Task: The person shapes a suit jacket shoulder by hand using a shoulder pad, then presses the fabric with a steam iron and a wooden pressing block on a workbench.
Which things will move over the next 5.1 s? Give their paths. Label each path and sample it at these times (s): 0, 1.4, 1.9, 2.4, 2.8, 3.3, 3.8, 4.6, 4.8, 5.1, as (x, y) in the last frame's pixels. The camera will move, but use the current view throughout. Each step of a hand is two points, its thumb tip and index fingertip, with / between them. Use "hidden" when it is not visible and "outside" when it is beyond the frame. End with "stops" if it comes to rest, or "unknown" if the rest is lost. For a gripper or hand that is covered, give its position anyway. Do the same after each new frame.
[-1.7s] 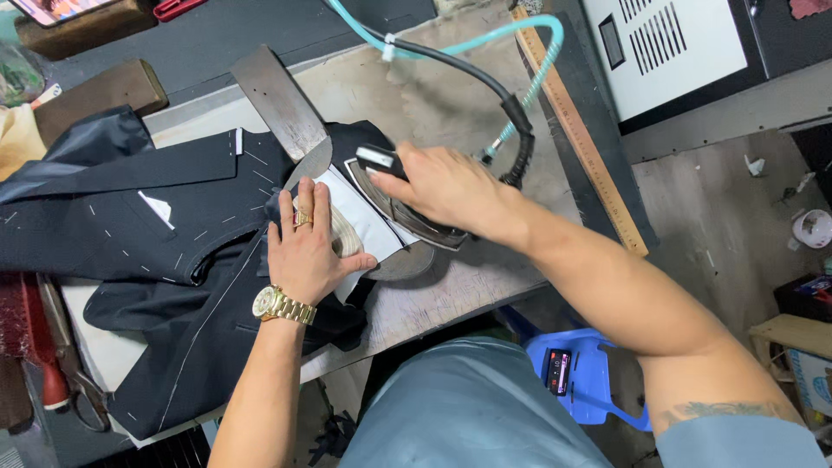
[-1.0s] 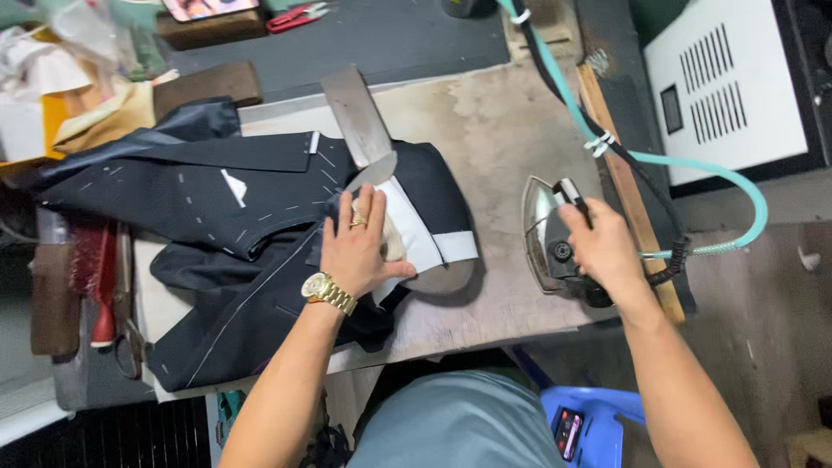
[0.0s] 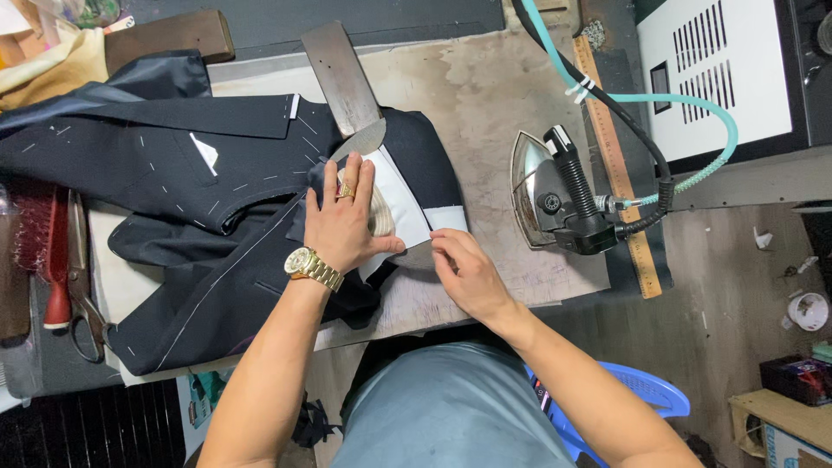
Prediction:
steam iron: (559, 195) (552, 200) (515, 259) (528, 259) (486, 292) (471, 277) (451, 248) (422, 204) stops
left hand: (410, 251)/(367, 165) (412, 254)/(368, 168) (410, 254)/(367, 168) (410, 257)/(369, 170) (412, 254)/(369, 167) (408, 254)/(368, 166) (407, 255)/(365, 167) (396, 251)/(349, 172) stops
right hand: (436, 253)/(431, 246) (543, 251)/(559, 236) (521, 307)/(526, 291) (525, 229)/(529, 228) (486, 283)/(501, 273) (467, 270)/(488, 263) (445, 234)/(473, 233) (406, 175)/(444, 177) (405, 171)/(444, 173) (407, 170)/(438, 177)

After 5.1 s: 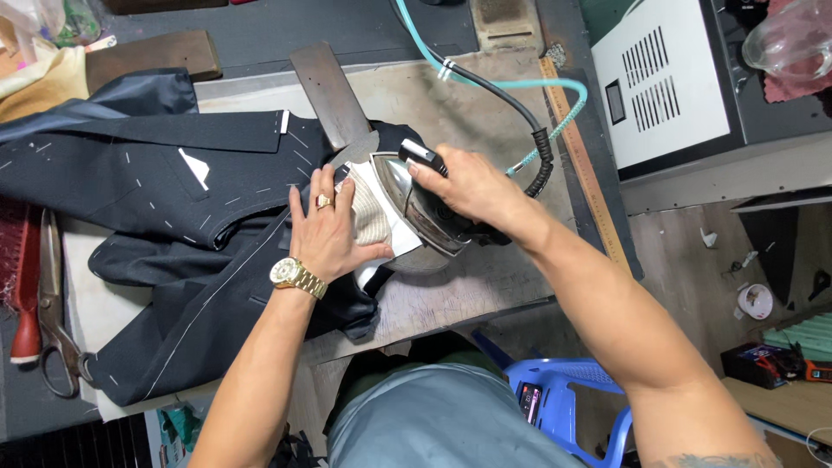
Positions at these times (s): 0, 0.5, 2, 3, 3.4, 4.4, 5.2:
steam iron: (426, 200) (408, 185) (526, 254) (535, 257) (535, 257) (535, 257) (522, 253)
left hand: (397, 252)/(349, 179) (394, 252)/(343, 180) (393, 256)/(344, 179) (392, 225)/(382, 184) (382, 209)/(381, 185) (399, 244)/(390, 196) (390, 259)/(377, 198)
right hand: (410, 172)/(436, 179) (378, 142)/(409, 151) (540, 296)/(536, 265) (375, 290)/(380, 273) (383, 297)/(389, 281) (354, 270)/(338, 274) (528, 269)/(536, 236)

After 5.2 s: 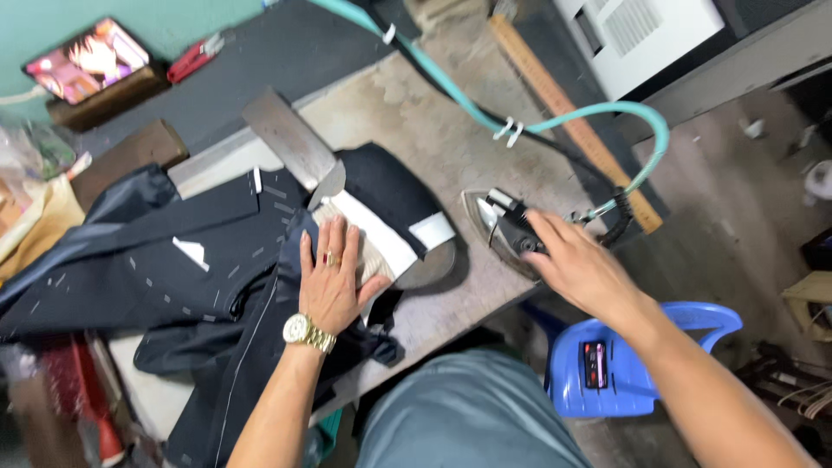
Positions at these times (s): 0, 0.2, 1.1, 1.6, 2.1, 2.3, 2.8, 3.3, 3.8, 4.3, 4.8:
steam iron: (517, 237) (520, 233) (419, 253) (406, 251) (412, 255) (398, 237) (412, 253) (402, 240) stops
left hand: (388, 282)/(355, 229) (388, 280)/(352, 226) (380, 282)/(343, 228) (377, 282)/(341, 228) (378, 283)/(341, 229) (378, 282)/(341, 228) (377, 281)/(340, 228) (377, 281)/(333, 228) stops
right hand: (526, 253)/(526, 215) (504, 210)/(515, 208) (399, 241)/(438, 233) (388, 248)/(424, 240) (395, 244)/(435, 232) (380, 221)/(421, 213) (399, 236)/(437, 231) (388, 222)/(427, 215) stops

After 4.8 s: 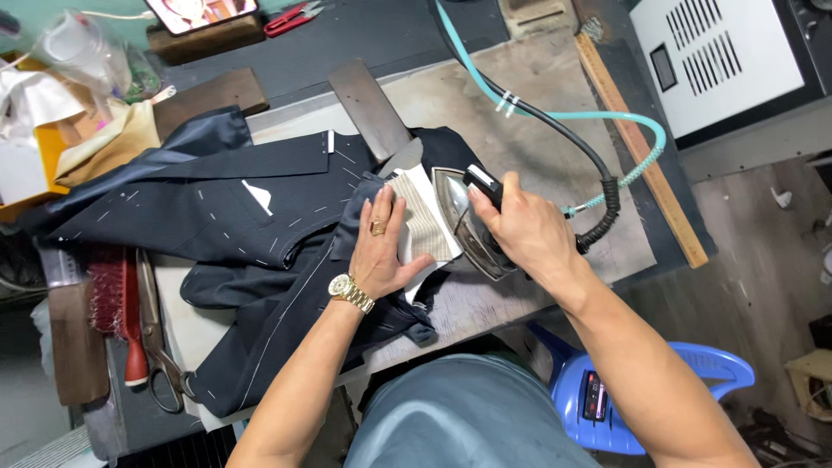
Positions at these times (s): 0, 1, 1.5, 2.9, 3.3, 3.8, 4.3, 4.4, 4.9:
steam iron: (476, 221) (479, 217) (487, 240) (479, 202) (543, 235) (583, 177) stops
dark wooden pressing block: (370, 109) (370, 109) (370, 109) (370, 109) (370, 109) (370, 109) (336, 80) (321, 38) (465, 206)
right hand: (472, 198)/(505, 201) (476, 195)/(498, 200) (485, 231)/(507, 228) (480, 184)/(511, 188) (553, 194)/(572, 204) (561, 195)/(576, 158) (324, 89)/(335, 61) (312, 53)/(325, 28) (448, 220)/(461, 201)

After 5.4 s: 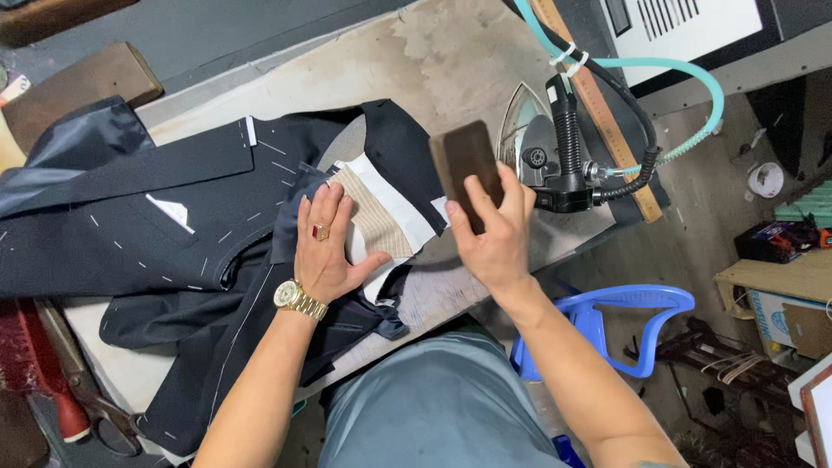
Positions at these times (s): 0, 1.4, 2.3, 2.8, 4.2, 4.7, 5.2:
dark wooden pressing block: (471, 182) (437, 217) (427, 227) (427, 223) (425, 213) (427, 205) (480, 274)
left hand: (393, 253)/(351, 194) (404, 244)/(389, 210) (404, 252)/(387, 212) (405, 252)/(381, 211) (358, 203)/(323, 164) stops
right hand: (446, 204)/(463, 180) (379, 286)/(373, 304) (409, 260)/(431, 236) (412, 253)/(429, 231) (411, 243)/(425, 218) (415, 241)/(430, 217) (474, 293)/(480, 277)

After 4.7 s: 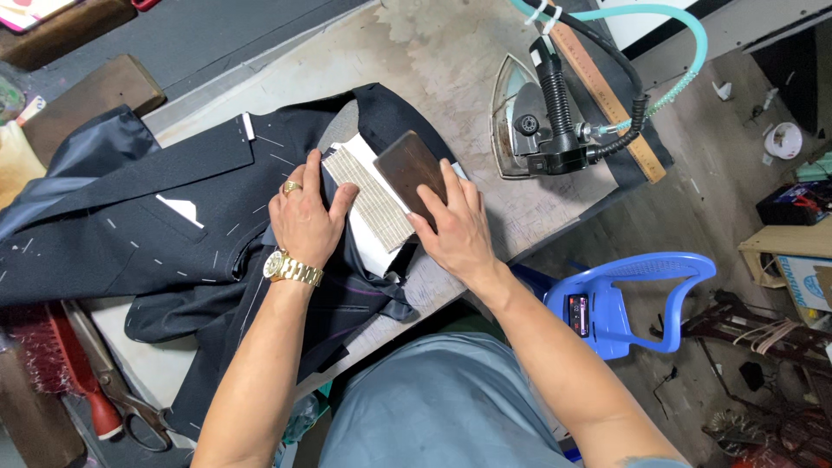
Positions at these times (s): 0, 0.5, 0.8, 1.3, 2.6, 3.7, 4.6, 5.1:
steam iron: (537, 120) (537, 120) (537, 120) (515, 90) (472, 47) stops
dark wooden pressing block: (419, 182) (479, 247) (525, 235) stops
left hand: (353, 187)/(315, 153) (354, 189)/(315, 155) (351, 185)/(315, 153) (311, 170)/(305, 173) (313, 213)/(315, 235) (405, 212)/(357, 188) (405, 202)/(357, 183) (394, 209)/(345, 188)
right hand: (410, 217)/(422, 192) (475, 266)/(479, 249) (517, 255)/(514, 242) (516, 96)/(512, 81) (437, 244)/(446, 234) (486, 130)/(483, 122) (372, 131)/(355, 120) (483, 87)/(488, 57)

